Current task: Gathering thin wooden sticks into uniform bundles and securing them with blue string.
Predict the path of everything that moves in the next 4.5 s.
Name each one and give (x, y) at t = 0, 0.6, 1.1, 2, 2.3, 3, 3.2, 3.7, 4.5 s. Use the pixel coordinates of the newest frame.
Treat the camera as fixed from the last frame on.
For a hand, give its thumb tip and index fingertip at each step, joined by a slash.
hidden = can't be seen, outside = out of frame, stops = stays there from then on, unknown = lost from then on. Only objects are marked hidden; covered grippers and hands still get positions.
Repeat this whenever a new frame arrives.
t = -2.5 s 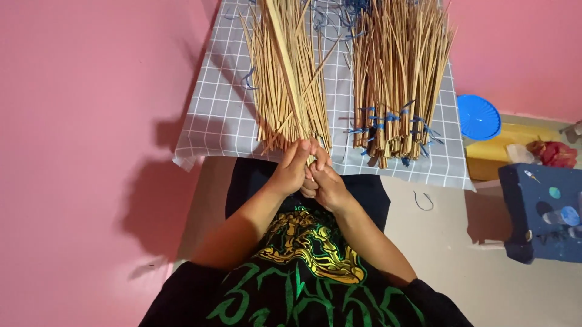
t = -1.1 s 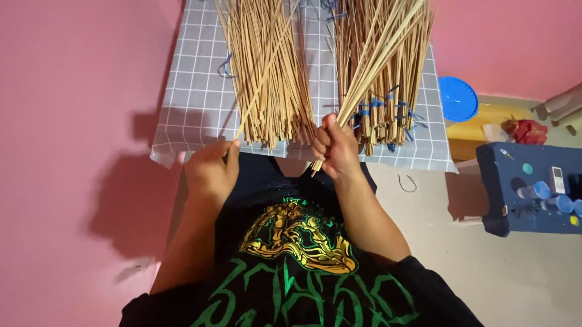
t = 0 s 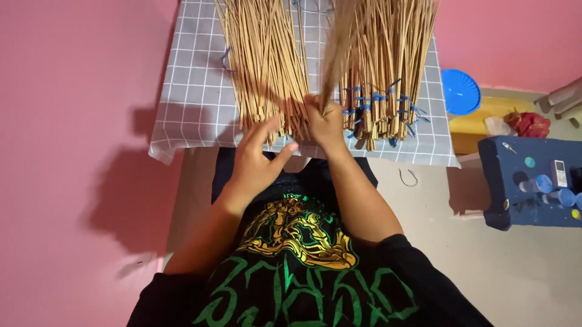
bundle of thin wooden sticks: (335, 59) (195, 76) (205, 115) (220, 75) (181, 181) (212, 132) (206, 129) (223, 143) (230, 165)
piece of blue string: (226, 58) (226, 58) (226, 58) (226, 58) (226, 58) (208, 21) (203, 11) (280, 122) (306, 148)
left hand: (298, 145)/(281, 120) (238, 92)/(253, 114) (254, 103)/(259, 135) (266, 160)/(211, 156) (274, 177)/(274, 143) (211, 138)/(215, 151) (202, 135)/(211, 144) (254, 126)/(260, 93) (295, 141)/(308, 114)
right hand: (305, 99)/(306, 119) (284, 145)/(280, 126) (288, 144)/(296, 130) (281, 149)/(283, 160) (287, 171)/(287, 169) (218, 74)/(233, 65) (215, 35)/(220, 45) (282, 89)/(273, 61) (315, 166)/(303, 162)

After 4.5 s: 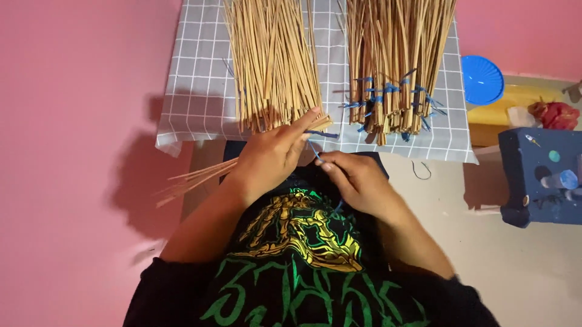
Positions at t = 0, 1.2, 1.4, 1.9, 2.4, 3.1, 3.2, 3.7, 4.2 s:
bundle of thin wooden sticks: (235, 164) (224, 181) (235, 190) (215, 187) (230, 177) (264, 175) (268, 176) (260, 177) (265, 184)
piece of blue string: (314, 148) (321, 175) (334, 215) (301, 163) (322, 201) (318, 170) (326, 175) (325, 188) (321, 178)
left hand: (303, 139)/(317, 110) (315, 182)/(315, 185) (322, 223)/(342, 214) (297, 169)/(302, 170) (317, 202)/(325, 195) (323, 173)/(319, 184) (328, 183)/(327, 191) (324, 190)/(322, 199) (324, 178)/(322, 188)
right hand: (323, 165)/(312, 161) (340, 179)/(344, 182) (358, 186)/(357, 192) (319, 173)/(309, 168) (326, 193)/(328, 193) (345, 158)/(346, 129) (335, 173)/(318, 150) (343, 187)/(335, 175) (329, 180)/(333, 167)

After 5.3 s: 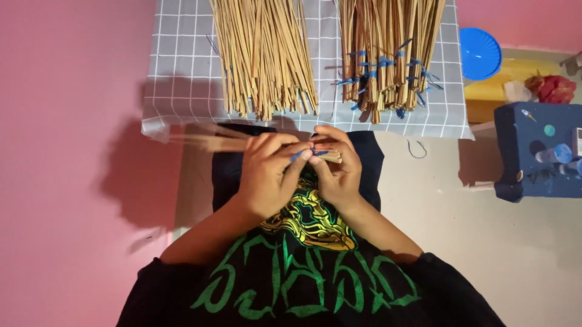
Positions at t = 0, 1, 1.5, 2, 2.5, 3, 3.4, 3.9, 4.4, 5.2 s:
bundle of thin wooden sticks: (244, 145) (232, 150) (251, 94) (247, 70) (297, 43) (285, 53) (268, 57) (270, 60) (274, 67) (280, 66)
piece of blue string: (308, 153) (337, 158) (336, 149) (330, 145) (356, 123) (330, 126) (308, 111) (310, 117) (310, 116) (309, 122)
left hand: (307, 153)/(310, 148) (321, 163)/(339, 150) (329, 144)/(340, 146) (326, 132)/(330, 139) (288, 93)/(291, 86) (324, 117)/(327, 116) (308, 116)/(307, 113) (309, 119)/(309, 115) (308, 123)/(313, 118) (309, 129)/(311, 124)
right hand: (310, 155)/(315, 149) (335, 164)/(335, 145) (353, 144)/(342, 125) (329, 150)/(327, 135) (352, 129)/(357, 117) (324, 126)/(333, 114) (310, 129)/(308, 121) (315, 115)/(318, 111) (314, 117)/(312, 114) (312, 125)/(309, 121)

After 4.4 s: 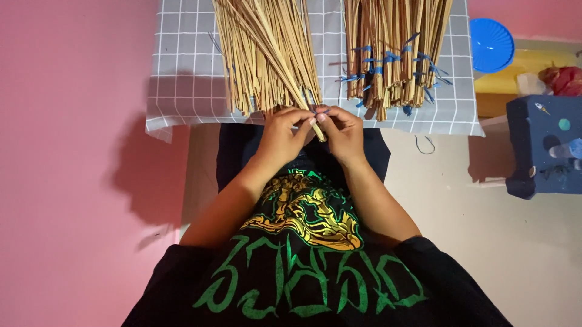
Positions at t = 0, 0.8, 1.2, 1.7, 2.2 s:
bundle of thin wooden sticks: (277, 64) (283, 63) (288, 62) (291, 67) (288, 61)
left hand: (312, 120)/(317, 115) (313, 127)/(315, 121) (308, 124)/(318, 118) (299, 121)/(303, 119) (304, 113)/(310, 125)
right hand: (319, 114)/(316, 111) (317, 123)/(313, 118) (314, 122)/(313, 121) (332, 118)/(330, 117) (332, 121)/(331, 120)

